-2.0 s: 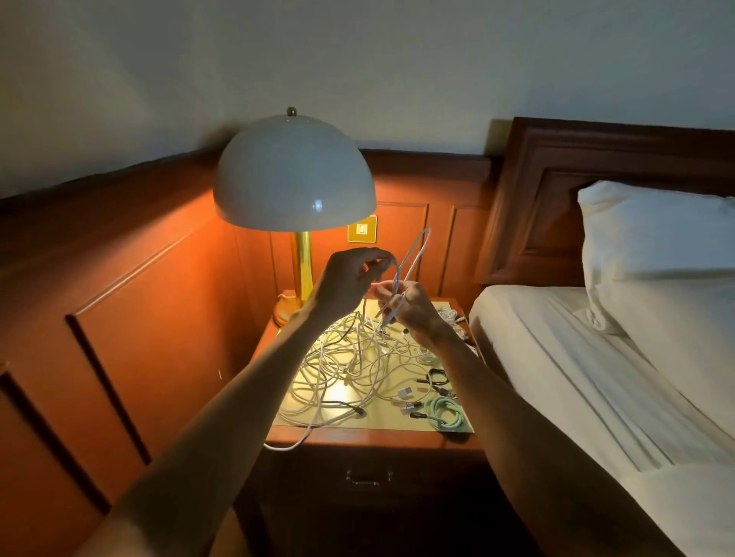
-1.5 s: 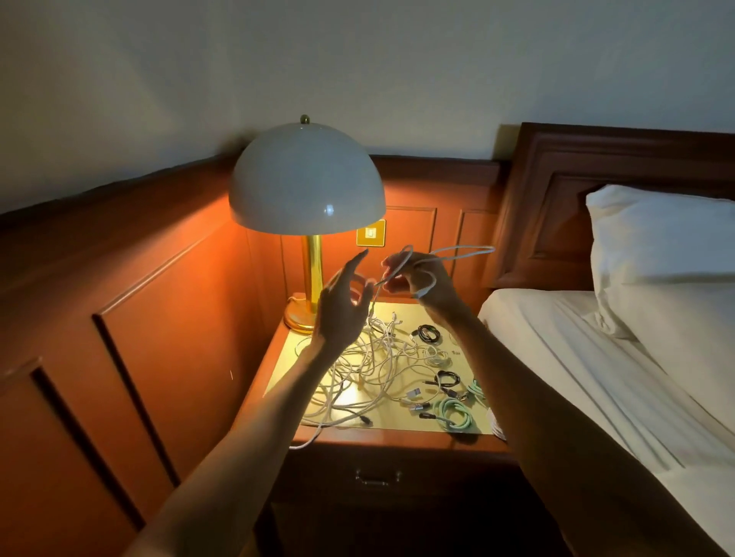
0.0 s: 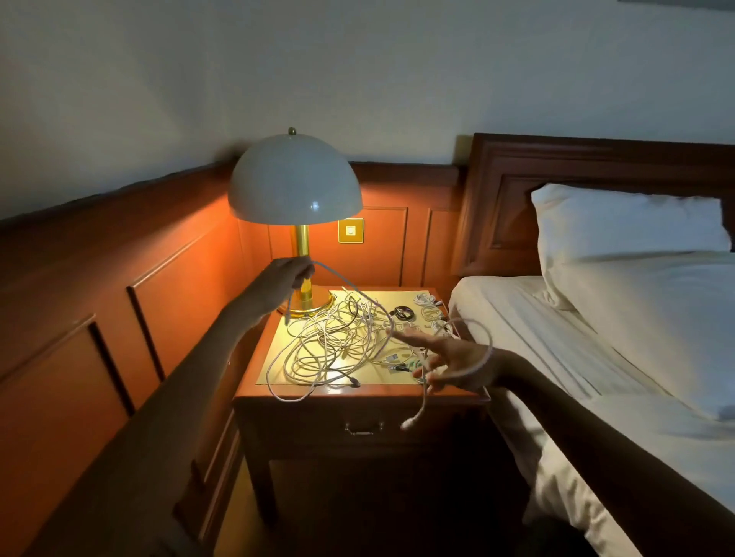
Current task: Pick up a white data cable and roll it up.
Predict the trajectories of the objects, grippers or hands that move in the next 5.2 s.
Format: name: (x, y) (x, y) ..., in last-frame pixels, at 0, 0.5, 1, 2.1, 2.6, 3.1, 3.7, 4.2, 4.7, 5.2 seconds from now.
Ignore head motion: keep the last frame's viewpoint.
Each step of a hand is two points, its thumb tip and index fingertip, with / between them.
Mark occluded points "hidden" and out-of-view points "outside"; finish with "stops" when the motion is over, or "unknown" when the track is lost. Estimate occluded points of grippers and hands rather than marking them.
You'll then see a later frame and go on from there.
white data cable: (391, 304) (335, 396) (366, 349) (411, 355) (489, 411) (361, 360) (381, 319) (385, 370) (373, 351) (371, 333)

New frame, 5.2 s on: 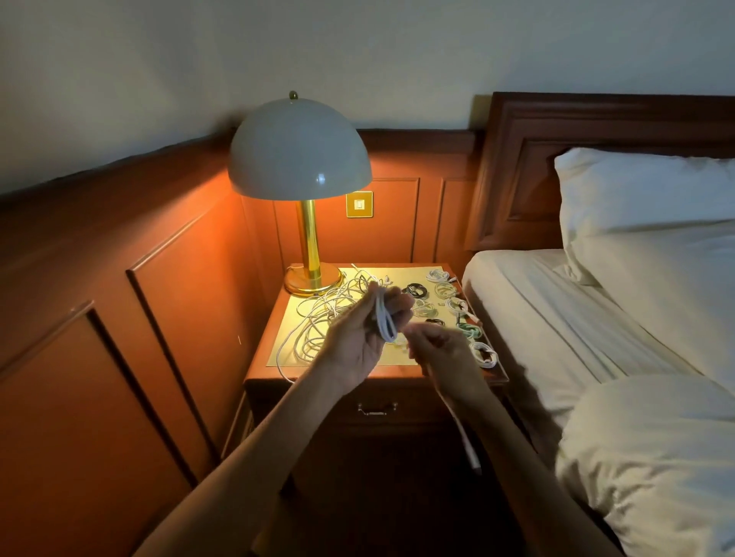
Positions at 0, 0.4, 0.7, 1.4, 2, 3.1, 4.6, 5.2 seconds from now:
white data cable: (386, 318) (395, 339) (413, 337) (400, 343) (413, 331) (382, 332) (398, 321) (391, 350)
left hand: (374, 293)/(397, 297) (403, 318)/(404, 331) (411, 324)/(403, 352) (397, 303)/(392, 330) (406, 280)/(409, 325) (372, 289)/(375, 310) (375, 281)/(378, 307) (411, 321)/(384, 344)
right hand: (408, 327)/(403, 351) (408, 353)/(403, 344) (415, 344)/(416, 336) (410, 325)/(418, 330) (420, 306)/(412, 296) (383, 322)/(393, 289) (389, 328)/(399, 320) (408, 350)/(405, 351)

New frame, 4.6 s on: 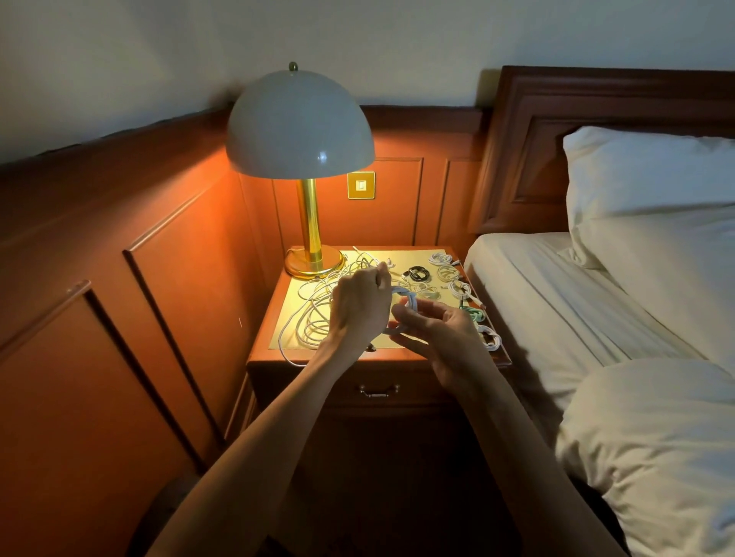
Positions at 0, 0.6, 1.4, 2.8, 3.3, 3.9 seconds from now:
white data cable: (403, 303) (395, 333) (402, 318) (400, 308) (391, 301) (409, 300)
left hand: (380, 262)/(383, 288) (416, 304)/(388, 326) (404, 276)/(393, 305) (401, 292)/(403, 297) (394, 282)/(392, 292) (407, 257)/(409, 292)
right hand: (395, 310)/(405, 302) (412, 332)/(409, 334) (415, 316)/(420, 315) (407, 300)/(397, 324) (398, 300)/(387, 315) (414, 301)/(417, 318)

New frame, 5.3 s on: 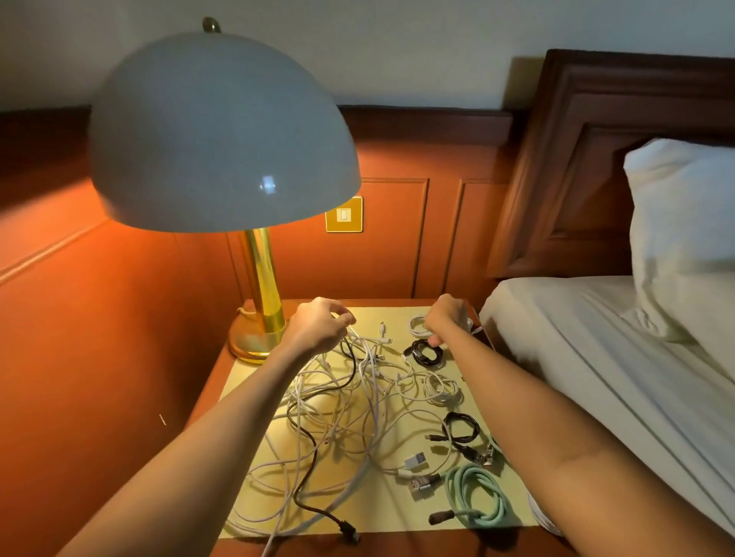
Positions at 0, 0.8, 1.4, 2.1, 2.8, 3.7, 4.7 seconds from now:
white data cable: (370, 413) (352, 340) (362, 375) (334, 350) (345, 341) (392, 381) (366, 330)
left hand: (353, 312)/(352, 318) (328, 308)/(321, 297) (319, 293)/(323, 306) (342, 341)/(341, 355) (338, 378)/(317, 289) (345, 254)/(356, 280) (357, 355)/(336, 333)
right hand: (443, 313)/(437, 323) (396, 272)/(394, 271) (352, 336)/(361, 321) (362, 285)/(359, 289) (451, 163)/(465, 168) (356, 287)/(376, 277) (433, 213)/(431, 208)

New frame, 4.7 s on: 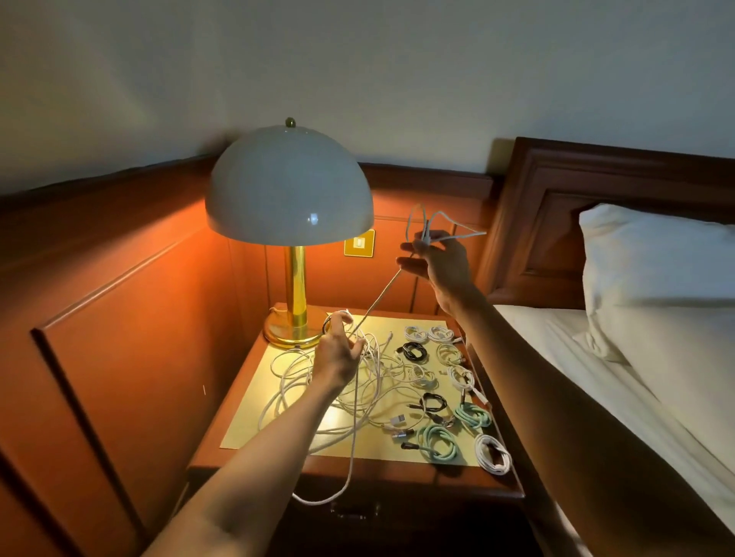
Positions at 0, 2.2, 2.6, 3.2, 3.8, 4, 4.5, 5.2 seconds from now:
white data cable: (370, 310) (424, 477) (445, 490) (387, 453) (375, 461) (401, 476) (360, 438) (362, 443)
left hand: (362, 339)/(348, 322) (362, 336)/(375, 357) (388, 359)/(427, 391) (381, 433)/(410, 469) (392, 414)/(398, 417) (400, 455)/(404, 497) (362, 385)/(380, 394) (365, 400)/(379, 410)
right hand: (415, 244)/(415, 241) (418, 343)/(399, 357) (422, 313)/(405, 313) (405, 428)/(409, 426) (379, 480)/(375, 473) (411, 469)/(429, 466) (364, 491)/(357, 497) (359, 503)/(355, 505)

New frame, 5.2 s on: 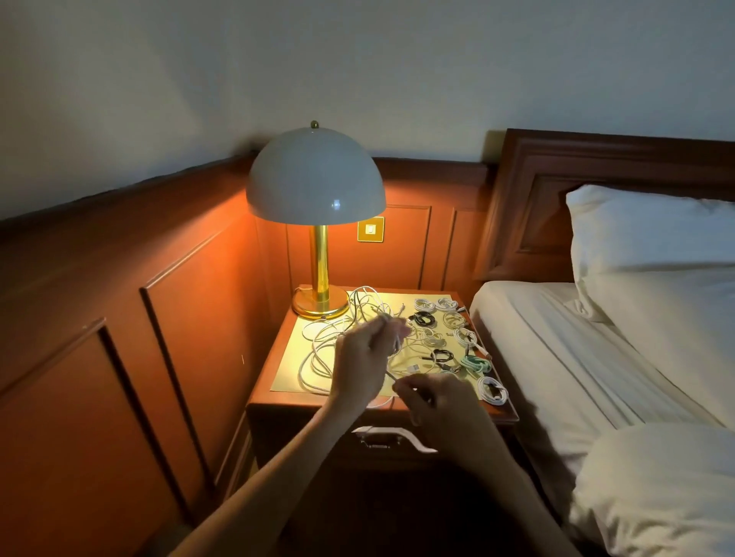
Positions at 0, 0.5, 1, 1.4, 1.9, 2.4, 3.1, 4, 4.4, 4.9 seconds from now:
white data cable: (393, 350) (388, 335) (413, 379) (416, 375) (416, 394) (428, 378) (405, 367) (406, 365) (383, 353) (404, 366)
left hand: (394, 321)/(404, 329) (378, 308)/(397, 313) (411, 364)/(407, 380) (408, 349)/(399, 383) (413, 367)/(405, 390) (418, 343)/(423, 381) (401, 334)/(399, 348) (397, 331)/(399, 356) (370, 321)/(371, 352) (395, 329)/(394, 364)
right hand: (394, 386)/(390, 393) (417, 356)/(402, 354) (412, 387)/(416, 379) (413, 375)/(404, 369) (423, 389)/(416, 389) (430, 345)/(429, 348) (411, 369)/(401, 358) (418, 339)/(413, 342) (421, 355)/(421, 349) (413, 372)/(418, 353)

